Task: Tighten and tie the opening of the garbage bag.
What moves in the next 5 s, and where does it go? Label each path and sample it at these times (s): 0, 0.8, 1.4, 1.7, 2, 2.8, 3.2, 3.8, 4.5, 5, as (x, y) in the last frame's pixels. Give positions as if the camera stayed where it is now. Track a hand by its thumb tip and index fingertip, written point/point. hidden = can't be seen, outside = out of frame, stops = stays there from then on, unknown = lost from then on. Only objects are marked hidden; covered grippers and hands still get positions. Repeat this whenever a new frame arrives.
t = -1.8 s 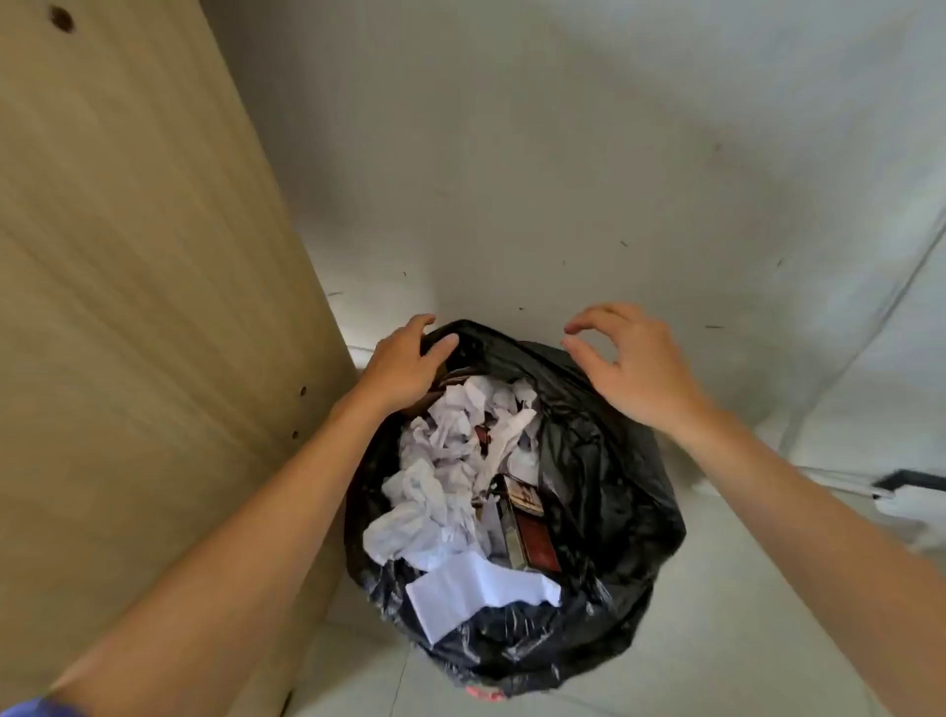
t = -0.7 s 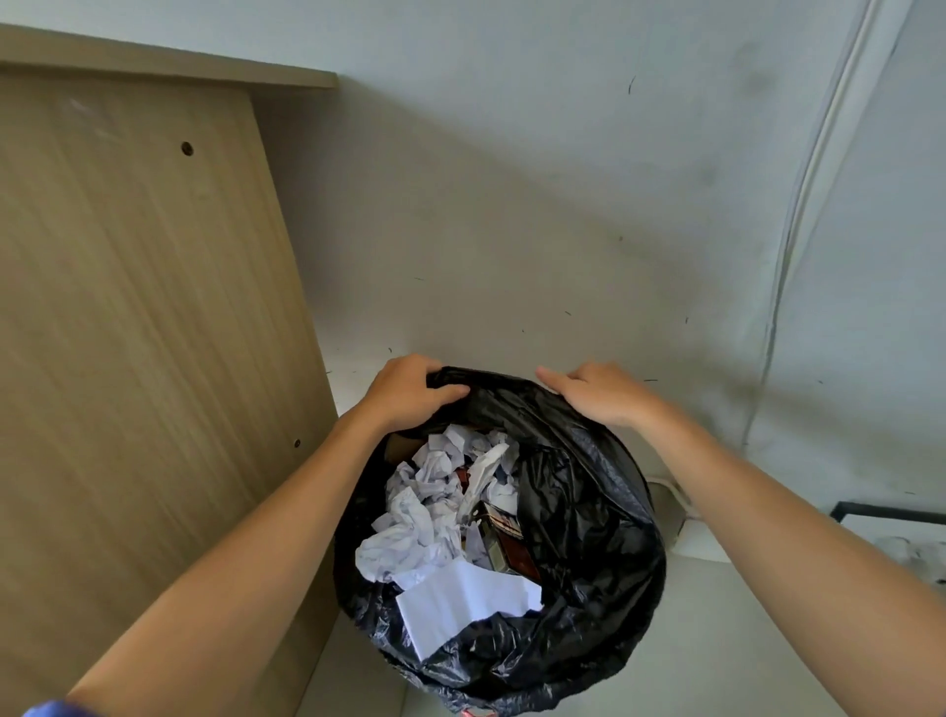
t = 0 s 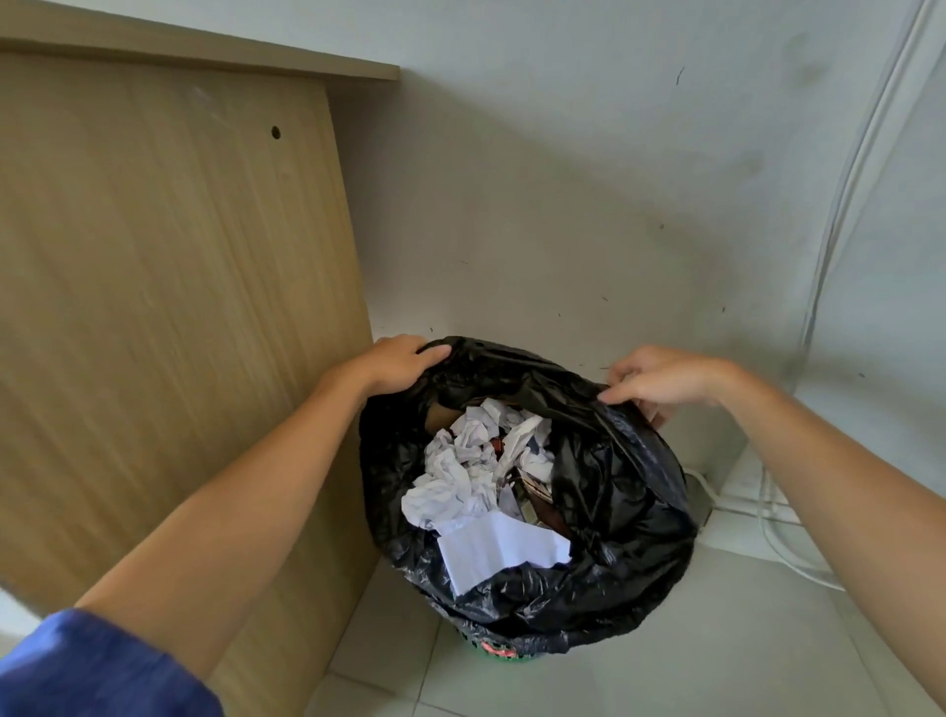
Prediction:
full black garbage bag with red drawstring: (525, 497) (502, 500) (501, 462) (487, 456) (476, 448) (518, 426) (519, 434) (518, 448) (520, 463) (511, 444)
left hand: (450, 346)/(433, 372) (460, 400)/(445, 388) (464, 385)/(430, 353) (450, 358)/(395, 367) (401, 318)/(387, 325) (428, 246)/(425, 205) (447, 264)/(438, 231) (440, 220)/(455, 262) (525, 355)/(500, 363) (503, 288)/(505, 288)
right hand: (598, 399)/(611, 410) (647, 522)/(655, 493) (598, 376)/(582, 346) (566, 351)/(565, 327) (541, 363)/(506, 340) (595, 242)/(600, 278) (578, 300)/(555, 284) (529, 415)/(515, 392) (582, 371)/(574, 379) (559, 333)/(559, 329)

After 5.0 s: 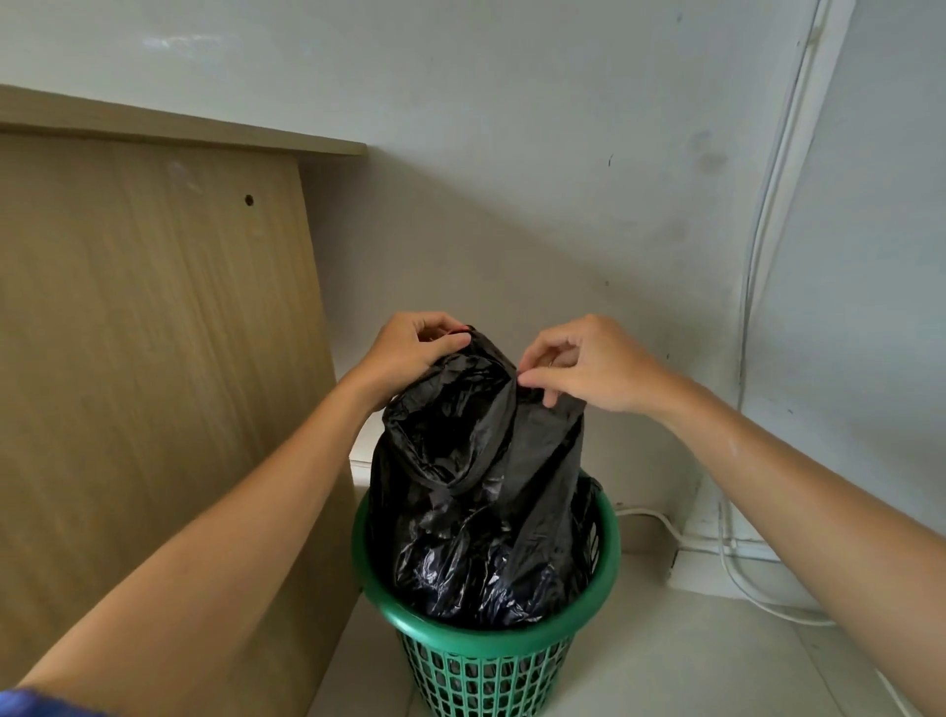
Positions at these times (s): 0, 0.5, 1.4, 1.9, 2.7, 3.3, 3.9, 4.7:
full black garbage bag with red drawstring: (482, 492) (485, 466) (494, 476) (492, 494) (496, 516) (512, 522) (488, 506) (495, 512)
left hand: (468, 340)/(470, 340) (481, 302)/(495, 273) (544, 343)/(548, 312) (538, 351)/(536, 371) (544, 397)/(542, 391) (570, 416)/(520, 435) (489, 347)/(514, 354) (510, 360)/(521, 356)
right hand: (522, 381)/(523, 378) (492, 286)/(483, 269) (517, 296)/(520, 292) (564, 257)/(560, 263) (593, 165)/(588, 165) (635, 136)/(631, 132) (652, 267)/(634, 251) (515, 377)/(521, 362)

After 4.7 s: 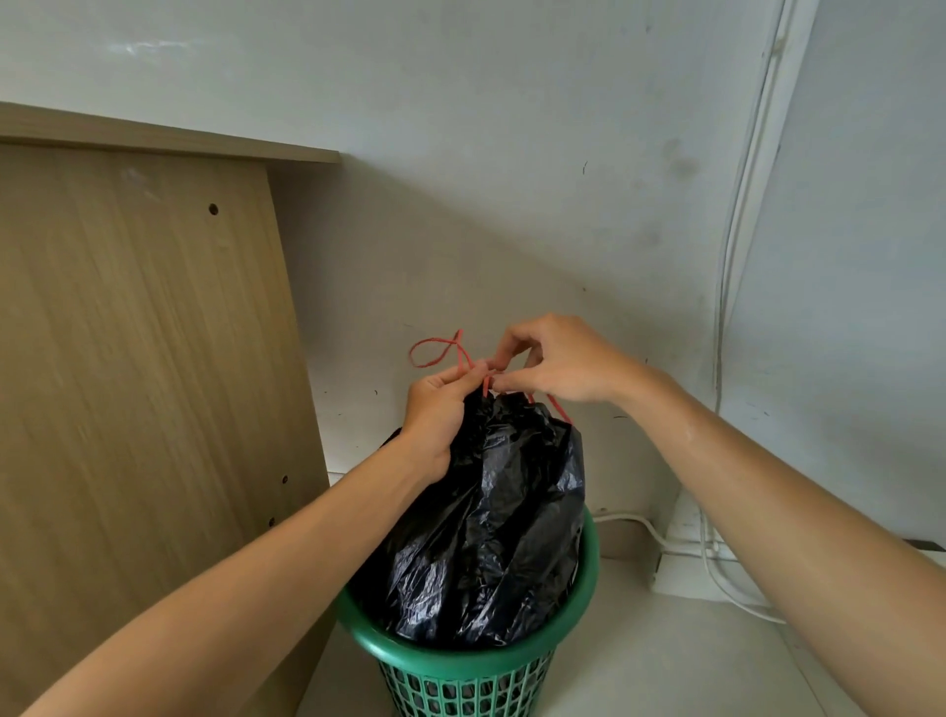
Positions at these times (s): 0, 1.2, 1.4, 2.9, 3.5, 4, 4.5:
left hand: (487, 369)/(498, 364) (500, 352)/(531, 370) (484, 338)/(534, 369) (468, 348)/(473, 351) (468, 373)/(480, 359) (461, 368)/(468, 359) (465, 354)/(471, 339)
right hand: (491, 386)/(497, 371) (508, 310)/(490, 312) (511, 305)/(493, 306) (464, 370)/(463, 360) (463, 374)/(480, 348) (463, 389)/(470, 362) (477, 362)/(473, 358)

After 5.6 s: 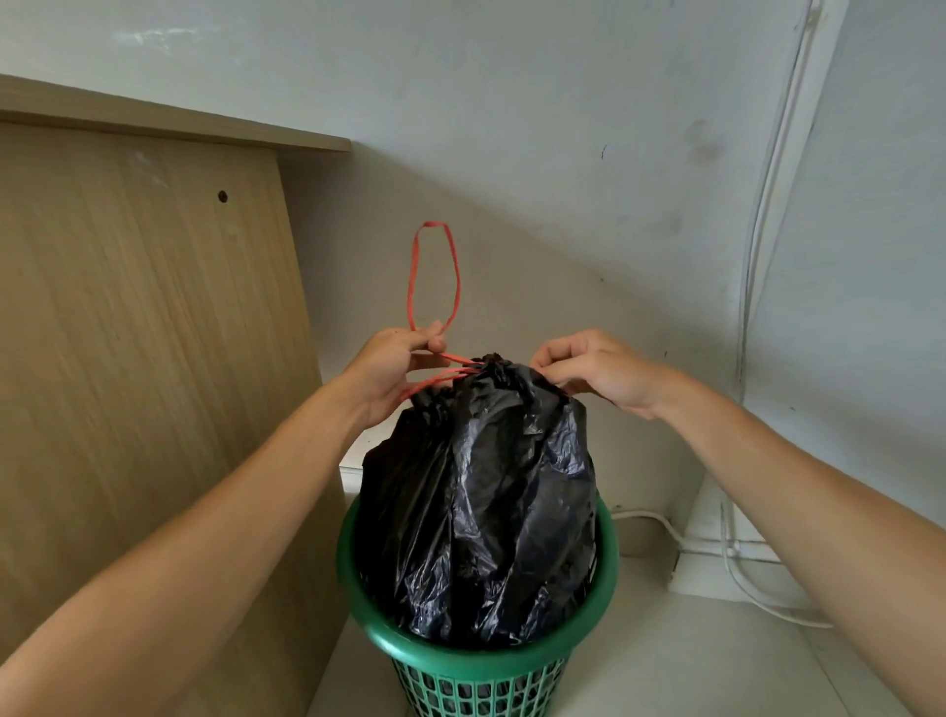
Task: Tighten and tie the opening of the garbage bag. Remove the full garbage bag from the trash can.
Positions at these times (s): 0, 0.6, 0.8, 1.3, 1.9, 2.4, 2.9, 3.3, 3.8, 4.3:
full black garbage bag with red drawstring: (479, 510) (481, 518) (492, 517) (492, 524) (503, 520) (483, 527) (469, 516) (466, 482) (465, 441) (469, 419)
left hand: (443, 325)/(435, 349) (436, 307)/(391, 314) (546, 456)/(491, 362) (506, 440)/(494, 442) (562, 451)/(543, 413) (509, 416)/(488, 411) (476, 392)/(446, 404) (429, 321)/(399, 341) (396, 250)/(354, 277) (430, 236)/(376, 256)
right hand: (533, 380)/(532, 386) (493, 396)/(511, 410) (497, 395)/(522, 390) (516, 429)/(507, 407) (501, 402)/(488, 390) (593, 426)/(597, 461) (607, 469)/(585, 516) (599, 480)/(580, 513) (618, 476)/(595, 518) (601, 497)/(577, 538)

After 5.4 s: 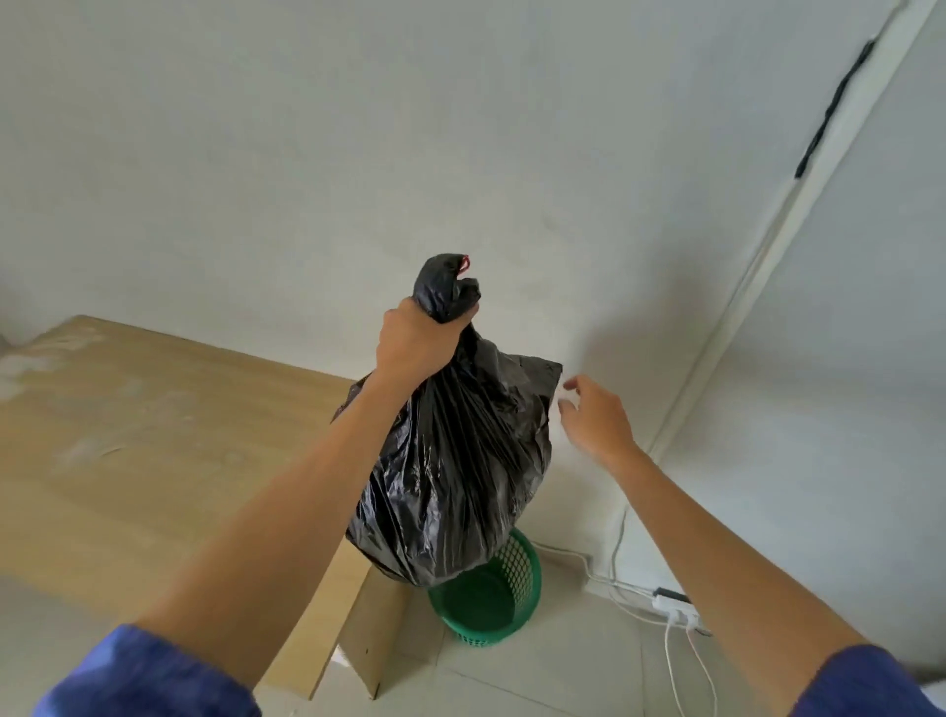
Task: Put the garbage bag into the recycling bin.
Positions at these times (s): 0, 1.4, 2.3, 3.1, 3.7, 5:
full black garbage bag with red drawstring: (448, 444) outside outside outside outside (46, 421)
left hand: (473, 301)/(449, 323) outside outside outside outside outside/(13, 397)
right hand: (565, 400)/(566, 388) outside outside outside outside outside/(27, 409)

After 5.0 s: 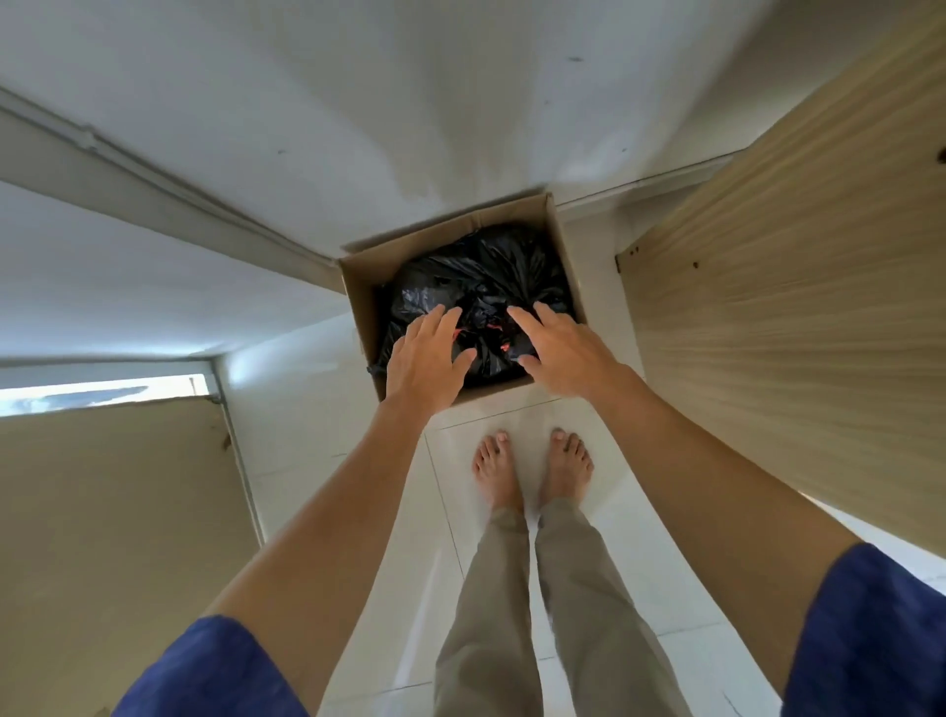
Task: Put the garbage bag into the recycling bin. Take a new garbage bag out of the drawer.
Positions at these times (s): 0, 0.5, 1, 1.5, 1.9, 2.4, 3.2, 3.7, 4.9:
left hand: (471, 347)/(453, 305) outside unknown
right hand: (522, 354)/(516, 303) outside unknown

